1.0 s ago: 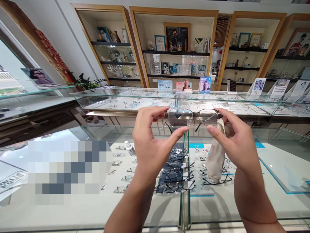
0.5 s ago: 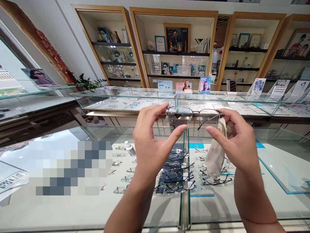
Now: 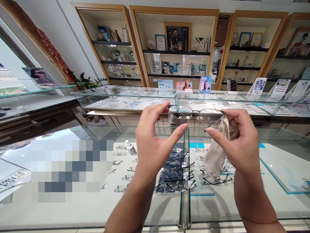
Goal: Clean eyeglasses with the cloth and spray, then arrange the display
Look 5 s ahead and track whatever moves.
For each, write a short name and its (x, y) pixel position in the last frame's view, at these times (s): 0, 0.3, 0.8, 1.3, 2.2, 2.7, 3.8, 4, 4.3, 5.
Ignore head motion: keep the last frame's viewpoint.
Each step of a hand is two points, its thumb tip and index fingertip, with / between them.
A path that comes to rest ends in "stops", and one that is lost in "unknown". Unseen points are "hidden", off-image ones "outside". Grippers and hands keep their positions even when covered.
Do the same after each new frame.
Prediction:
beige cleaning cloth: (216, 152) (215, 150) (215, 147) (217, 146) (216, 147) (216, 145) (213, 142) (215, 143) (216, 140) (218, 145)
left hand: (187, 123)/(173, 102) (187, 123)/(174, 103) (188, 123)/(174, 104) (187, 123)/(175, 104) (187, 123)/(171, 101) (186, 123)/(173, 104) (184, 121)/(167, 100) (183, 120)/(166, 99) (186, 126)/(163, 99) (188, 128)/(163, 99)
right hand: (206, 128)/(218, 115) (206, 127)/(220, 114) (207, 127)/(220, 115) (207, 128)/(220, 112) (205, 128)/(217, 114) (207, 125)/(220, 109) (219, 122)/(221, 105) (224, 120)/(222, 109) (236, 117)/(223, 108) (239, 113)/(224, 107)

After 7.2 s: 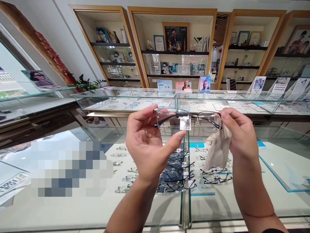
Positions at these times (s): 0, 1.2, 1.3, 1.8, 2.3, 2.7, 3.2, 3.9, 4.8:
thin metal-framed eyeglasses: (190, 119) (210, 128) (212, 121) (188, 133) hidden hidden hidden hidden (202, 125)
beige cleaning cloth: (218, 148) (214, 156) (216, 156) (215, 189) (172, 178) (174, 173) (173, 169) (172, 171) (215, 167)
left hand: (186, 131)/(156, 108) (193, 121)/(201, 131) (193, 121)/(199, 124) (139, 154)/(136, 158) (123, 168)/(125, 169) (126, 166)/(127, 166) (126, 166)/(126, 166) (126, 166)/(127, 166) (119, 169)/(119, 171)
right hand: (219, 111)/(217, 119) (201, 131)/(200, 123) (202, 131)/(203, 121) (189, 145)/(194, 138) (157, 160)/(160, 152) (159, 160)/(160, 149) (161, 147)/(162, 143) (160, 144)/(161, 142) (204, 128)/(205, 129)

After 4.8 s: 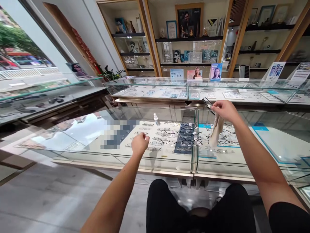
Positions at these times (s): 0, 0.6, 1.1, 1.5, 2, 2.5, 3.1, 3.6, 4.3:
thin metal-framed eyeglasses: (209, 106) (213, 115) (210, 112) (211, 114) (206, 108) (203, 100) (203, 101) (201, 99) (205, 101)
left hand: (146, 137)/(146, 138) (144, 137)/(144, 138) (144, 137)/(144, 139) (143, 137)/(143, 139) (147, 132)/(147, 134) (200, 99)/(201, 101) (208, 102)/(207, 107) (205, 101)/(200, 105) (188, 93)/(190, 94)
right hand: (211, 107)/(211, 109) (213, 114)/(211, 115) (210, 112)/(208, 113) (210, 114)/(211, 115) (207, 109)/(207, 111) (205, 97)/(201, 97) (207, 100)/(200, 99) (204, 100)/(204, 103) (208, 104)/(213, 107)

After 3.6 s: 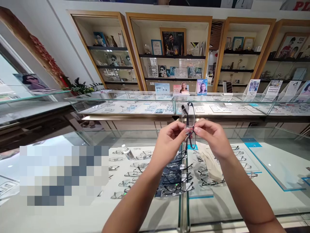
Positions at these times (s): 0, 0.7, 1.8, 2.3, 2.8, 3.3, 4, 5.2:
thin metal-framed eyeglasses: (189, 126) (194, 128) (213, 116) (222, 116) (223, 119) (223, 121) (204, 127) (203, 122)
small white spray bottle: (128, 152) (128, 152) (128, 152) (129, 149) (129, 147) (129, 122) (172, 130) (185, 135)
left hand: (195, 129)/(188, 133) (171, 117)/(174, 118) (196, 142)/(199, 131) (138, 129)/(137, 131) (135, 150)/(130, 146) (135, 125)/(131, 123) (158, 111)/(175, 140) (198, 130)/(184, 144)
right hand: (193, 128)/(194, 132) (199, 133)/(205, 137) (218, 117)/(218, 122) (229, 115)/(225, 121) (230, 116)/(228, 120) (232, 116)/(228, 120) (201, 128)/(202, 129) (202, 120)/(202, 124)

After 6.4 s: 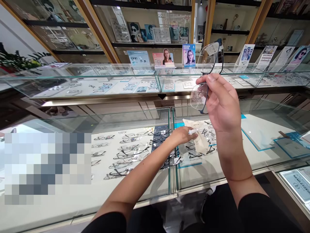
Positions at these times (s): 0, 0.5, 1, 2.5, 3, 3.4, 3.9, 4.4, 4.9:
thin metal-framed eyeglasses: (206, 78) (204, 78) (201, 87) (185, 95) (185, 94) (187, 93) (185, 94) (183, 94) (179, 92)
beige cleaning cloth: (199, 137) (199, 135) (179, 113) (170, 130) (168, 129) (167, 131) (171, 122) (168, 114) (164, 115)
small white spray bottle: (193, 132) (192, 128) (153, 101) (158, 109) (157, 105) (163, 107) (160, 105) (163, 106) (157, 107)
left hand: (198, 135)/(192, 130) (199, 130)/(192, 133) (169, 98)/(176, 96) (183, 111)/(177, 109) (182, 108)/(172, 102) (186, 109)/(172, 115) (183, 114)/(173, 111) (182, 108)/(179, 111) (185, 112)/(173, 112)
right hand: (206, 72)/(200, 83) (206, 70)/(198, 82) (195, 83)/(196, 89) (176, 96)/(181, 101) (179, 95)/(182, 99) (181, 94)/(185, 98) (180, 96)/(182, 99) (179, 96)/(179, 99) (179, 99)/(181, 103)

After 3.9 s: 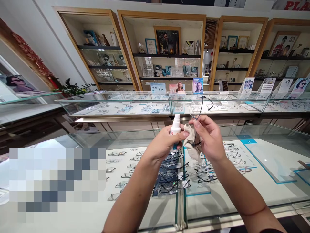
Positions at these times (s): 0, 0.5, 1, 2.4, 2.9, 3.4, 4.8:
thin metal-framed eyeglasses: (197, 119) (195, 119) (192, 118) (193, 119) (198, 118) (192, 126) (190, 128)
beige cleaning cloth: (191, 141) (190, 136) (188, 136) (191, 139) (192, 140) (182, 128) (183, 126)
small white spray bottle: (176, 127) (178, 128) (174, 129) (174, 131) (174, 128) (161, 122) (165, 125)
left hand: (195, 136)/(185, 133) (195, 131)/(190, 133) (197, 134)/(186, 133) (198, 132)/(190, 132) (193, 126)/(190, 133) (180, 117)/(179, 123) (187, 127)/(184, 125)
right hand: (194, 121)/(194, 123) (193, 121)/(191, 123) (193, 124)/(193, 126) (196, 122)/(193, 130) (198, 117)/(200, 123) (193, 127)/(195, 132) (190, 129)/(193, 136)

